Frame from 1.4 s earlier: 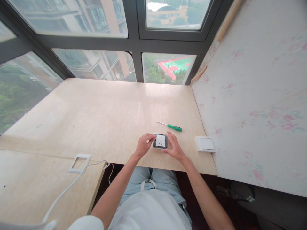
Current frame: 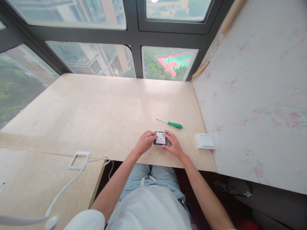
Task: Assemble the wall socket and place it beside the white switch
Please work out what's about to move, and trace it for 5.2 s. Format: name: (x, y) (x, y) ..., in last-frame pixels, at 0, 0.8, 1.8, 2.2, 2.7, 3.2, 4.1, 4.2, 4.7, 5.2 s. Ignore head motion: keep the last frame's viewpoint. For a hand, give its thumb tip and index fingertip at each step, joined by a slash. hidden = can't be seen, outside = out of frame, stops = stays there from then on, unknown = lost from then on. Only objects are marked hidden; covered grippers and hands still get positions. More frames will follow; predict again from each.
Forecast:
left hand: (153, 138)/(159, 138) (155, 139)/(158, 138) (155, 136)/(157, 137) (155, 138)/(157, 138) (155, 138)/(157, 137) (155, 138)/(157, 137) (155, 140)/(157, 137) (155, 141)/(157, 138) (159, 145)/(155, 130) (159, 146)/(157, 132)

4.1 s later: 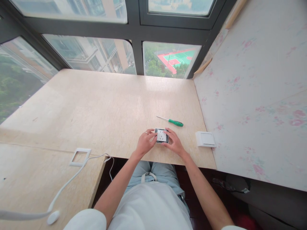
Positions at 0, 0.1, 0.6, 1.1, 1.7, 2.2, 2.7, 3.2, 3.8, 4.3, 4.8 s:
green-handled screwdriver: (172, 121) (172, 121) (172, 121) (172, 121) (172, 121) (173, 121) (184, 122) (179, 129) (177, 132) stops
left hand: (156, 137)/(158, 135) (156, 138)/(158, 136) (159, 143)/(156, 128) (159, 144)/(158, 129) (158, 144)/(157, 130) (158, 144)/(157, 129) (159, 144)/(157, 129) (159, 140)/(158, 126) (163, 143)/(164, 131) stops
right hand: (162, 144)/(163, 131) (162, 144)/(163, 131) (162, 144)/(163, 131) (162, 144)/(163, 131) (172, 130)/(175, 120) (175, 125)/(177, 121) (188, 121)/(194, 115) (181, 130)/(184, 121) (179, 134)/(180, 124) stops

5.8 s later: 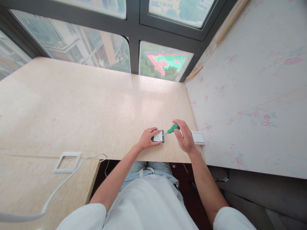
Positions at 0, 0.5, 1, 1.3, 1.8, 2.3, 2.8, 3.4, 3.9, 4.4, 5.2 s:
right hand: (175, 131)/(173, 120) (175, 129)/(173, 121) (172, 129)/(170, 121) (173, 130)/(171, 121) (176, 132)/(174, 122) (178, 131)/(175, 122) (178, 132)/(178, 123) (172, 133)/(170, 124) (169, 132)/(168, 123) (172, 134)/(171, 124) (169, 130)/(168, 122)

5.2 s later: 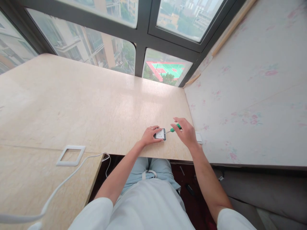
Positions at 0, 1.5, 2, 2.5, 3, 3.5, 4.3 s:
left hand: (162, 141)/(163, 129) (162, 141)/(163, 129) (162, 141)/(162, 129) (162, 142)/(162, 129) (162, 142)/(162, 129) (162, 142)/(161, 126) (151, 126)/(149, 120)
right hand: (173, 125)/(172, 119) (179, 128)/(176, 119) (179, 126)/(176, 117) (174, 126)/(174, 119) (175, 125)/(175, 120) (177, 125)/(180, 122) (173, 123)/(176, 119)

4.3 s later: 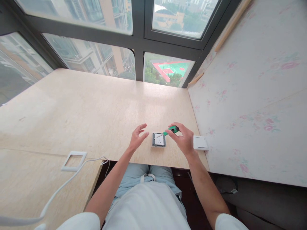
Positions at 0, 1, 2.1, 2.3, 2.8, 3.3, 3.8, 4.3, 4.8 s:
green-handled screwdriver: (167, 132) (162, 133) (161, 134) (161, 134) (161, 136) (159, 134) (158, 132) (158, 132) (156, 130)
left hand: (149, 133)/(147, 125) (156, 148)/(153, 134) (157, 148)/(157, 133) (157, 148)/(156, 133) (157, 148)/(156, 132) (157, 148)/(156, 132) (158, 145)/(154, 128) (160, 134)/(155, 131) (156, 134)/(155, 124)
right hand: (167, 131)/(171, 126) (160, 132)/(161, 127) (160, 135)/(161, 131) (159, 136)/(160, 132) (160, 139)/(159, 135) (158, 138)/(155, 131) (152, 134)/(155, 128) (156, 137)/(153, 122) (156, 143)/(158, 126)

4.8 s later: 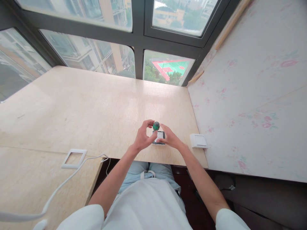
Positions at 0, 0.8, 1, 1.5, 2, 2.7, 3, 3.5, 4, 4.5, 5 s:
green-handled screwdriver: (156, 127) (156, 125) (157, 125) (159, 126) (159, 127) (156, 125) (157, 122) (161, 122) (160, 123) stops
left hand: (156, 132)/(155, 122) (162, 125)/(155, 121) (161, 125)/(157, 122) (168, 124)/(161, 122) (162, 117)/(165, 122) (156, 117)/(158, 120) (164, 121)/(158, 121) (162, 114)/(168, 118) (168, 124)/(161, 120) (155, 113)/(162, 119) (158, 114)/(163, 122)
right hand: (156, 141)/(158, 124) (154, 144)/(153, 131) stops

